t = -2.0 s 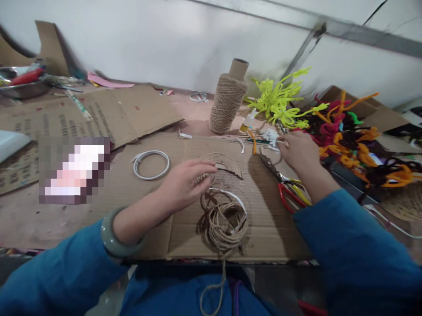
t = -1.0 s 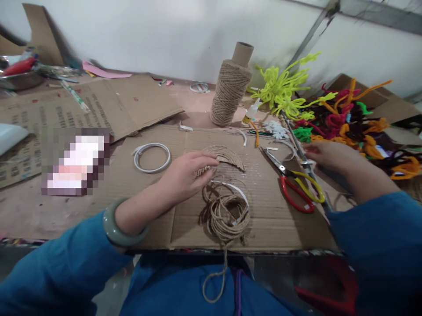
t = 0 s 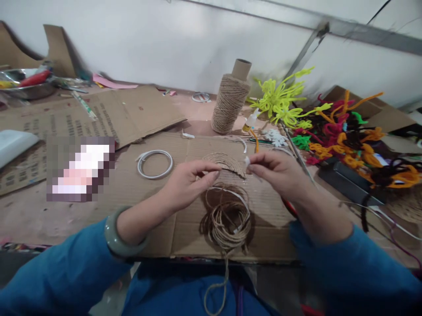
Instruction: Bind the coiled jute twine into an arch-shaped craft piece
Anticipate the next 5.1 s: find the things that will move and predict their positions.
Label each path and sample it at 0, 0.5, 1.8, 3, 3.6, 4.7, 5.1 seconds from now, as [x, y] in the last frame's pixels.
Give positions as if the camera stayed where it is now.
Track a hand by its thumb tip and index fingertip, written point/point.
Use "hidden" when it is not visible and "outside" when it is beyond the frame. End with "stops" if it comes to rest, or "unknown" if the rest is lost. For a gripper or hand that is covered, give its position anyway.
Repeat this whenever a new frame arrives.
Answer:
short white tape strip: [247, 162] [221, 178] [228, 171] [225, 180] stops
left hand: [219, 175]/[222, 174] [220, 175]/[217, 182] [222, 179]/[216, 184] [222, 183]/[225, 186] [224, 182]/[223, 187] [224, 180]/[227, 183] [226, 181]/[225, 184]
right hand: [247, 168]/[243, 167] [225, 180]/[222, 177] [244, 165]/[240, 159] [231, 177]/[227, 180] [228, 178]/[224, 178] stops

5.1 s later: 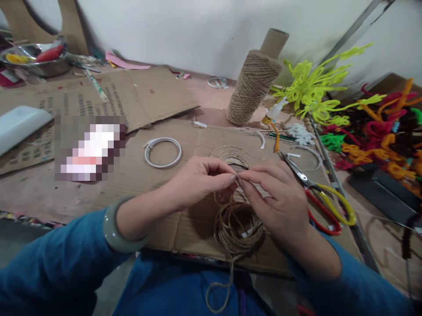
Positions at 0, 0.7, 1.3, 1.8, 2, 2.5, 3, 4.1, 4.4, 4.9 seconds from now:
short white tape strip: [237, 176] [237, 176] [237, 177] [242, 166] [240, 169] stops
left hand: [241, 180]/[239, 183] [238, 179]/[242, 183] [240, 177]/[240, 185] [236, 173]/[238, 181] [233, 176]/[240, 182] [232, 178]/[238, 182] [231, 177]/[237, 183] [231, 177]/[237, 182] [231, 173]/[239, 178] [233, 176]/[238, 180]

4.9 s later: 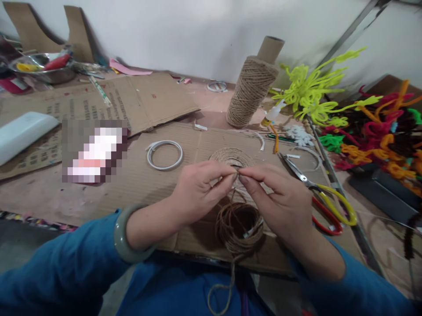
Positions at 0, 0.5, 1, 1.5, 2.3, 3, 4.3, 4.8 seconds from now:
short white tape strip: [237, 172] [237, 174] [238, 173] [239, 172] [238, 173] [236, 176] [228, 165] [241, 186]
left hand: [232, 177]/[238, 180] [232, 178]/[236, 181] [232, 177]/[237, 182] [233, 172]/[238, 179] [237, 180]/[240, 181] [236, 182]/[233, 186] [236, 179]/[236, 178] [232, 183]/[234, 189]
right hand: [243, 176]/[235, 176] [242, 175]/[235, 177] [243, 172]/[236, 177] [248, 173]/[239, 175] [242, 178]/[237, 184] [239, 177]/[234, 188] [241, 177]/[231, 183] [246, 176]/[234, 173]

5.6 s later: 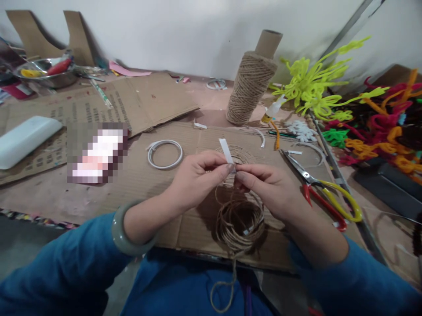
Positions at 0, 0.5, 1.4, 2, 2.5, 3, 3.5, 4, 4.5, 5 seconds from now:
short white tape strip: [227, 153] [258, 159] [241, 165] [237, 170] [238, 172] [237, 172] [238, 172] [235, 169] stops
left hand: [235, 168]/[235, 174] [240, 172]/[242, 173] [242, 181]/[239, 182] [242, 176]/[240, 178] [244, 175]/[241, 178] [244, 177]/[242, 179] [246, 177]/[244, 177] stops
right hand: [236, 171]/[229, 175] [253, 159]/[256, 165] [240, 166]/[239, 162] [245, 173]/[238, 172] [246, 173]/[239, 174] [246, 174]/[237, 175] stops

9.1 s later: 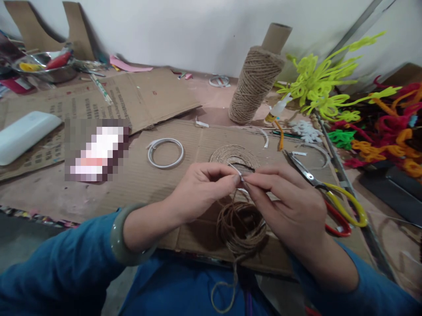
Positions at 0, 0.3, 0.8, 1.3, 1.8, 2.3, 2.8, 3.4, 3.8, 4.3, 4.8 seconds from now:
short white tape strip: [238, 174] [239, 173] [240, 177] [243, 186] [244, 177] [246, 179] [247, 182] [245, 182] [245, 180] [247, 173] [242, 178]
left hand: [246, 181]/[248, 185] [248, 183]/[249, 184] [243, 178]/[237, 182] [240, 201]/[236, 204] [248, 179]/[243, 179] [247, 184]/[245, 185] [250, 188]/[248, 189] [245, 187]/[246, 189] [247, 187]/[244, 188] [244, 181]/[240, 186] [249, 184]/[245, 186]
right hand: [249, 180]/[243, 182] [249, 180]/[242, 180] [250, 180]/[238, 179] [246, 187]/[239, 187] [245, 177]/[246, 182] [241, 182]/[250, 186] [241, 181]/[251, 187] [241, 182]/[252, 189] [245, 175]/[245, 182] [260, 166]/[260, 159] [248, 179]/[243, 179]

